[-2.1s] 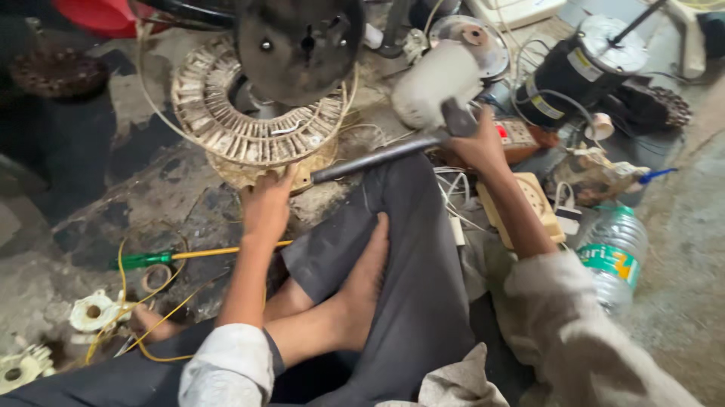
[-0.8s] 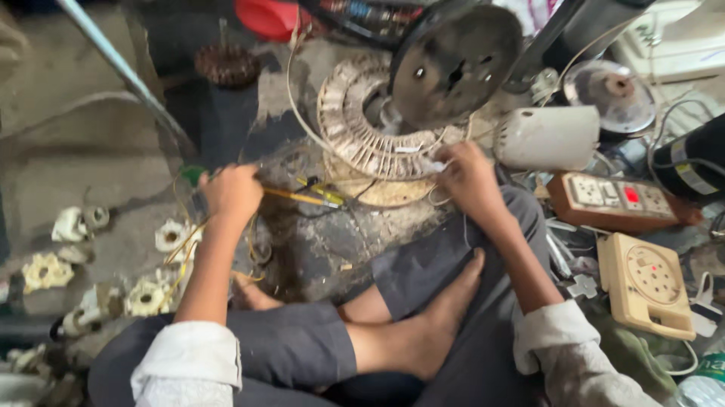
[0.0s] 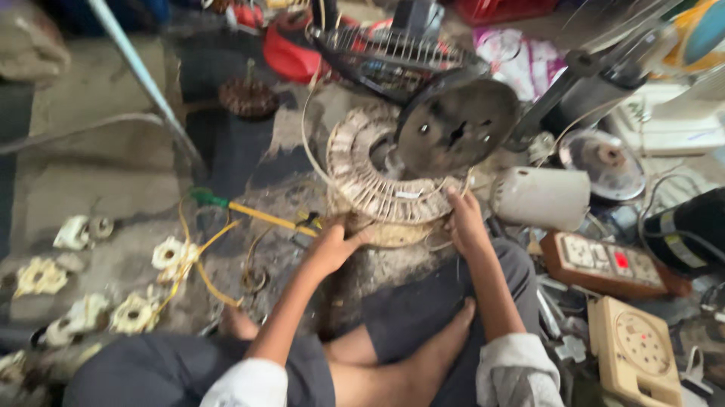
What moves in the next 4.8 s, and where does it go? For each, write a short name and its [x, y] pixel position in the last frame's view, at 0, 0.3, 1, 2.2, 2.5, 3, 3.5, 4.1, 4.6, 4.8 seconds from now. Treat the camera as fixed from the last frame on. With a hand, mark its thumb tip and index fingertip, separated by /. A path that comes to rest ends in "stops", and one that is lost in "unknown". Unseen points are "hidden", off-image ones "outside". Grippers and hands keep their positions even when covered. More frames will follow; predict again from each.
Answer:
dirty cream round fan grille housing: [394, 167] [392, 162] [374, 190] [401, 227] [410, 233] [430, 247] stops
black table fan with round base: [436, 102] [436, 102] [436, 102] [423, 135] [436, 136] [454, 135] [441, 147] [437, 150] [422, 154] [421, 156]
black rubber rim ring: hidden hidden hidden hidden hidden [458, 173] [435, 183] [429, 183] [405, 193] [402, 194]
left hand: [366, 245]/[352, 223] [332, 231]/[337, 212] [293, 204]/[307, 201] [425, 296]/[421, 286] [432, 298]/[425, 289] [398, 194]/[401, 183] [415, 142]/[413, 135] [422, 145]/[420, 130] [389, 160]/[384, 149] [380, 159]/[379, 151]
right hand: [450, 185]/[442, 183] [449, 185]/[442, 184] [403, 238]/[406, 227] [435, 136]/[445, 93] [448, 174]/[436, 125] [511, 130]/[502, 119] [471, 139]/[473, 134] [463, 128]/[461, 132] [433, 138]/[432, 142] [430, 126]/[426, 138]

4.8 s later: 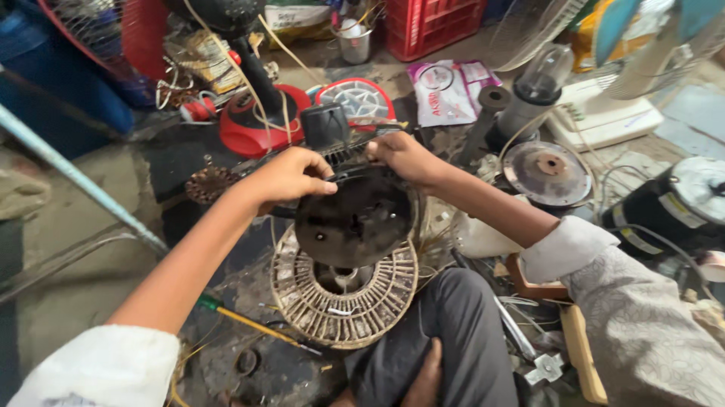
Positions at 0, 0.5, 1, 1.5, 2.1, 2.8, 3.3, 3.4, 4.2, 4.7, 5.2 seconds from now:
black table fan with round base: [346, 187] [355, 187] [356, 185] [364, 180] [362, 174] [368, 166] [365, 166] [365, 166] [374, 169] [367, 168] [378, 161]
black rubber rim ring: [358, 215] [368, 213] [371, 212] [375, 208] [375, 201] [379, 196] [377, 200] [376, 199] [383, 196] [379, 195] [394, 185]
left hand: [330, 190]/[329, 183] [346, 185]/[345, 184] [353, 198]/[350, 182] [362, 192]/[350, 170] [353, 181]/[351, 162] [362, 178]/[361, 160] [359, 174]/[355, 159] [365, 181]/[361, 159] [371, 161]/[366, 159] [349, 183]/[344, 166] [358, 188]/[351, 180]
right hand: [367, 152]/[368, 162] [383, 182]/[380, 171] [389, 176]/[384, 171] [393, 188]/[392, 167] [396, 170]/[389, 151] [399, 166]/[395, 156] [409, 150]/[406, 149] [416, 143]/[412, 145] [410, 157]/[410, 157] [408, 154]/[408, 154] [412, 161]/[418, 150]

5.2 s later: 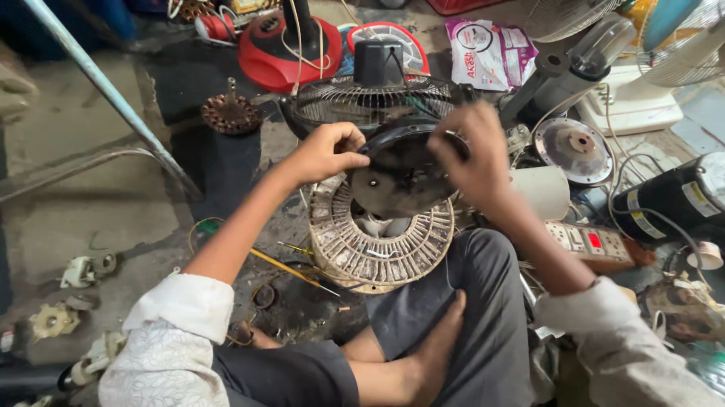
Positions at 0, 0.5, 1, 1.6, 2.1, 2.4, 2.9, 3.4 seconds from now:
black table fan with round base: [393, 138] [415, 131] [403, 128] [392, 126] [382, 118] [386, 123] [379, 108] [386, 67]
black rubber rim ring: [408, 167] [429, 164] [412, 150] [402, 150] [393, 144] [397, 146] [386, 125] [389, 59]
left hand: [366, 163]/[358, 153] [379, 150]/[381, 149] [371, 179]/[353, 159] [360, 174]/[348, 174] [350, 179]/[338, 175] [353, 186]/[343, 183] [346, 163]/[343, 168] [358, 121]/[354, 111]
right hand: [435, 145]/[445, 135] [409, 195]/[413, 180] [400, 185]/[399, 169] [387, 179]/[386, 165] [379, 169]/[378, 156] [390, 165]/[387, 155] [392, 76]/[405, 51] outside

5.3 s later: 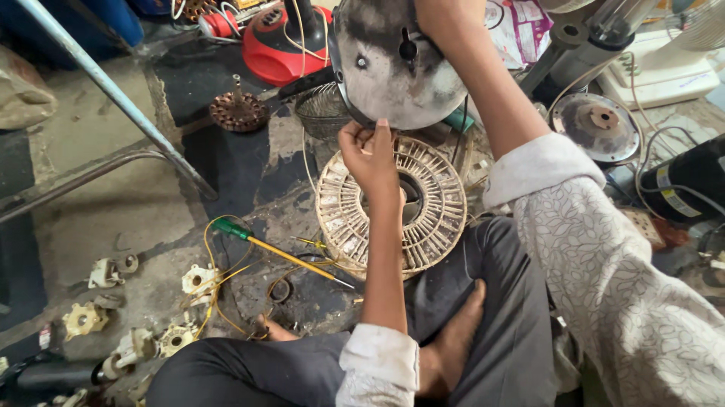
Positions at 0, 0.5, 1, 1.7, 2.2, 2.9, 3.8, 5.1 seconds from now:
black table fan with round base: [397, 68] [391, 51] [391, 53] [391, 60] [370, 69] [383, 84] [364, 89] [390, 118]
black rubber rim ring: [397, 66] [390, 55] [394, 54] [384, 64] [392, 72] [378, 88] [347, 95] [393, 173]
left hand: [382, 122]/[368, 121] [380, 127]/[375, 130] [386, 125]/[384, 124] [399, 133]/[384, 133] [339, 76]/[319, 65] [316, 101]/[310, 93] [298, 54]/[292, 59] [358, 184]/[352, 179]

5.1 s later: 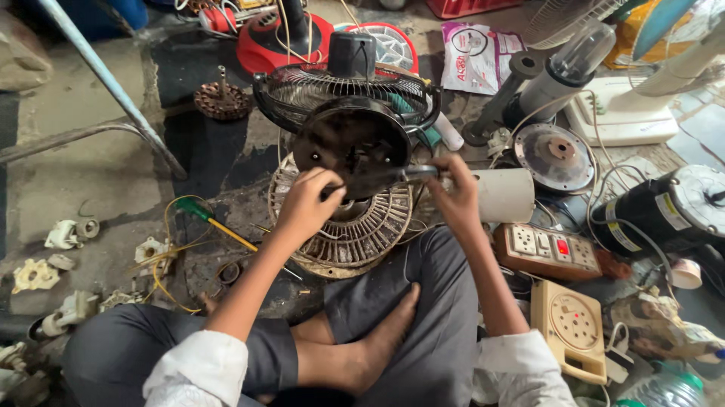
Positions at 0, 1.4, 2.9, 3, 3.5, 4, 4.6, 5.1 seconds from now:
black rubber rim ring: [379, 181] [382, 181] [357, 231] [357, 233] [358, 242] [379, 191] [387, 153] [383, 160]
left hand: [345, 187]/[339, 181] [342, 181]/[334, 163] [350, 204]/[353, 195] [350, 208]/[351, 202] [343, 218]/[347, 212] [377, 190]/[370, 170] [379, 136]/[386, 122] [368, 124]/[377, 107]
right hand: [425, 179]/[429, 164] [425, 190]/[427, 175] [368, 204]/[370, 195] [367, 208]/[368, 198] [367, 221]/[366, 210] [391, 182]/[393, 167] [405, 137]/[406, 116] [399, 125]/[399, 112]

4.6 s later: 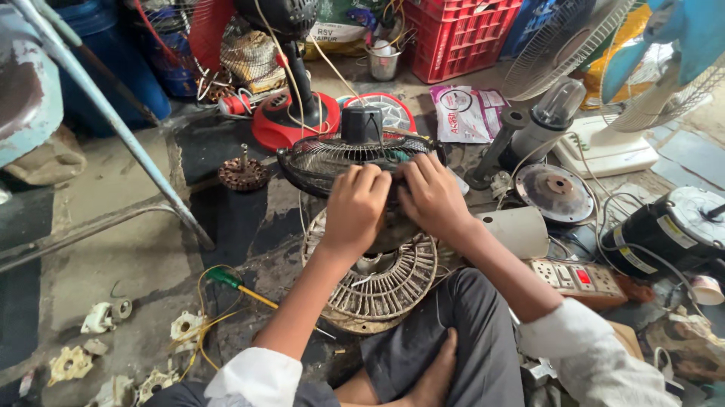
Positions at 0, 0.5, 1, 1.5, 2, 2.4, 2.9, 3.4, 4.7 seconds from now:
black rubber rim ring: [387, 209] [384, 216] [383, 216] [389, 227] [394, 242] [394, 237] [395, 233] [393, 223] [391, 227]
left hand: [379, 195]/[384, 182] [367, 185]/[374, 170] [355, 195]/[373, 183] [356, 220]/[374, 200] [346, 220]/[348, 199] [346, 218]/[347, 194] [345, 208]/[349, 189] [344, 203]/[346, 187] [330, 222]/[339, 197]
right hand: [402, 193]/[401, 175] [395, 183]/[394, 172] [417, 191]/[392, 180] [438, 209]/[413, 197] [440, 203]/[433, 191] [445, 209]/[432, 189] [440, 203]/[435, 190] [443, 203]/[441, 190] [443, 204]/[436, 184]

